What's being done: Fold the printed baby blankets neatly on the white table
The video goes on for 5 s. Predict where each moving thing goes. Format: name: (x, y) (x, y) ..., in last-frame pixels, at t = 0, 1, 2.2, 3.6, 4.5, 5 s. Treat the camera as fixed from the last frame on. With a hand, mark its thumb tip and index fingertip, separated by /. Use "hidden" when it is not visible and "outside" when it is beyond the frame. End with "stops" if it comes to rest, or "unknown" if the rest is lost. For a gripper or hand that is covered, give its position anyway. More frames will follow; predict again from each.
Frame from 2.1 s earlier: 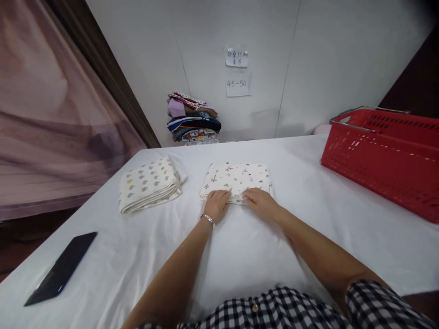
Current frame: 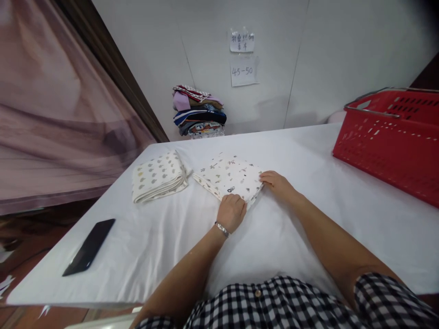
right hand: (264, 180)/(258, 181) (263, 184)/(257, 182) (261, 181)/(255, 179) (266, 181)/(260, 175) (270, 178)/(265, 171) (273, 174)/(267, 172)

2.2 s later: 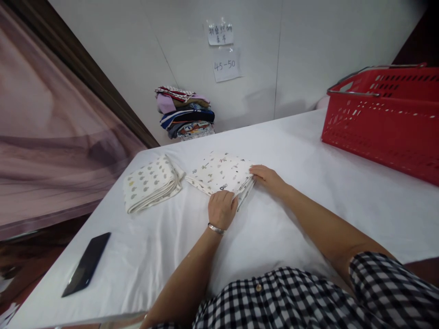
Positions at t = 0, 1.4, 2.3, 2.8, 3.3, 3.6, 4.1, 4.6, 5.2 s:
left hand: (236, 197)/(235, 199) (237, 201)/(236, 201) (236, 207)/(239, 205) (237, 207)/(240, 205) (239, 208)/(239, 207) (240, 208)/(238, 205) (234, 202)/(231, 205) (220, 200)/(220, 207) (238, 212)/(234, 222)
right hand: (254, 176)/(248, 174) (259, 175)/(252, 170) (262, 171)/(257, 165) (265, 167)/(259, 166) (250, 184)/(244, 180) (243, 195)/(237, 194) (241, 199)/(235, 201) (239, 209)/(233, 206) (237, 204)/(232, 207)

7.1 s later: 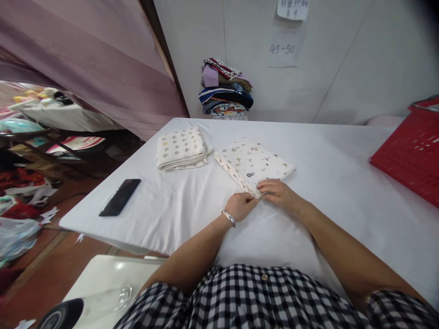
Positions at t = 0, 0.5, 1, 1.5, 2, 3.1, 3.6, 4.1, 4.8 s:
white baby blanket with small multicolored prints: (253, 164) (253, 163) (253, 163) (253, 163) (254, 163) (252, 164) (251, 163) (270, 176) (265, 178)
left hand: (258, 200)/(254, 207) (256, 199)/(253, 208) (257, 203)/(254, 207) (255, 200)/(255, 204) (254, 200)/(257, 204) (251, 197)/(256, 195) (257, 202)/(259, 189) (247, 208)/(249, 203) (249, 208)/(250, 202)
right hand: (262, 196)/(258, 195) (261, 197)/(258, 195) (261, 193)/(260, 192) (260, 195)/(257, 194) (259, 197)/(256, 194) (295, 169)/(291, 166) (283, 163)/(286, 164) (302, 194)/(303, 185) (239, 160)/(237, 155)

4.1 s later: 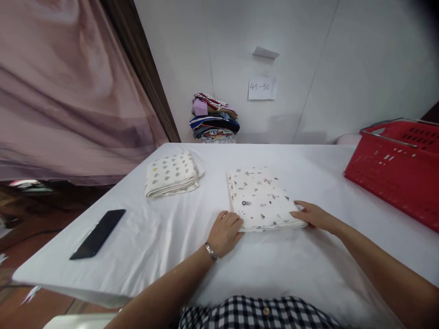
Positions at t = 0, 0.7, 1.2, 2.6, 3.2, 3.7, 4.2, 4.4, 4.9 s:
left hand: (242, 233)/(243, 226) (243, 233)/(244, 225) (242, 233)/(242, 227) (240, 231)/(241, 224) (239, 230)/(242, 223) (240, 229)/(242, 221) (242, 229)/(242, 217) (247, 232)/(245, 220) (259, 221)/(258, 220)
right hand: (293, 212)/(292, 203) (231, 183)/(228, 177) (233, 173)/(230, 168) (229, 182)/(227, 177) (254, 179)/(255, 172) (267, 197)/(264, 188) (286, 213)/(282, 206) (285, 222)/(280, 214) (284, 218)/(280, 221)

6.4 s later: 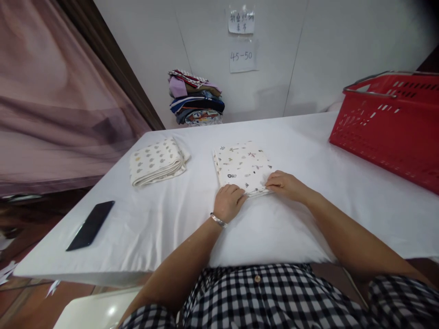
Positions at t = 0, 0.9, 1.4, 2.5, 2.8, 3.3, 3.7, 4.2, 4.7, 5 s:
right hand: (268, 187)/(266, 192) (267, 185)/(266, 190) (268, 186)/(265, 190) (264, 185)/(263, 185) (264, 187)/(265, 191) (265, 188)/(264, 191) (276, 183)/(270, 180) (279, 189)/(269, 175) (285, 184)/(276, 177) (281, 188)/(274, 179)

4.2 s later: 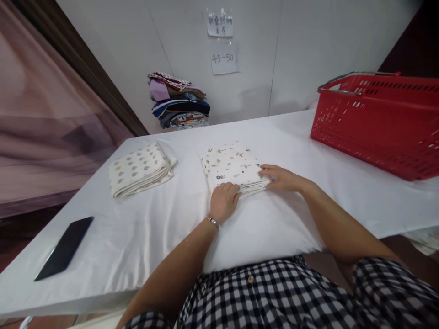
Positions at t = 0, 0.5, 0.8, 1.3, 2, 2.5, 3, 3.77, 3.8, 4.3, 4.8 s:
left hand: (240, 193)/(239, 190) (240, 193)/(240, 190) (240, 193)/(240, 190) (240, 194)/(239, 189) (240, 193)/(239, 190) (240, 194)/(239, 191) (239, 194)/(239, 193) (228, 200)/(228, 199) (227, 200)/(228, 199) (224, 200)/(227, 200) (223, 197)/(225, 191)
right hand: (268, 187)/(258, 174) (273, 182)/(264, 175) (270, 186)/(262, 177) (270, 184)/(262, 178) (267, 185)/(260, 179) (268, 182)/(259, 179) (268, 184)/(259, 177) (260, 189)/(248, 184) (260, 189)/(248, 185) (243, 195)/(235, 193) (242, 191)/(234, 188)

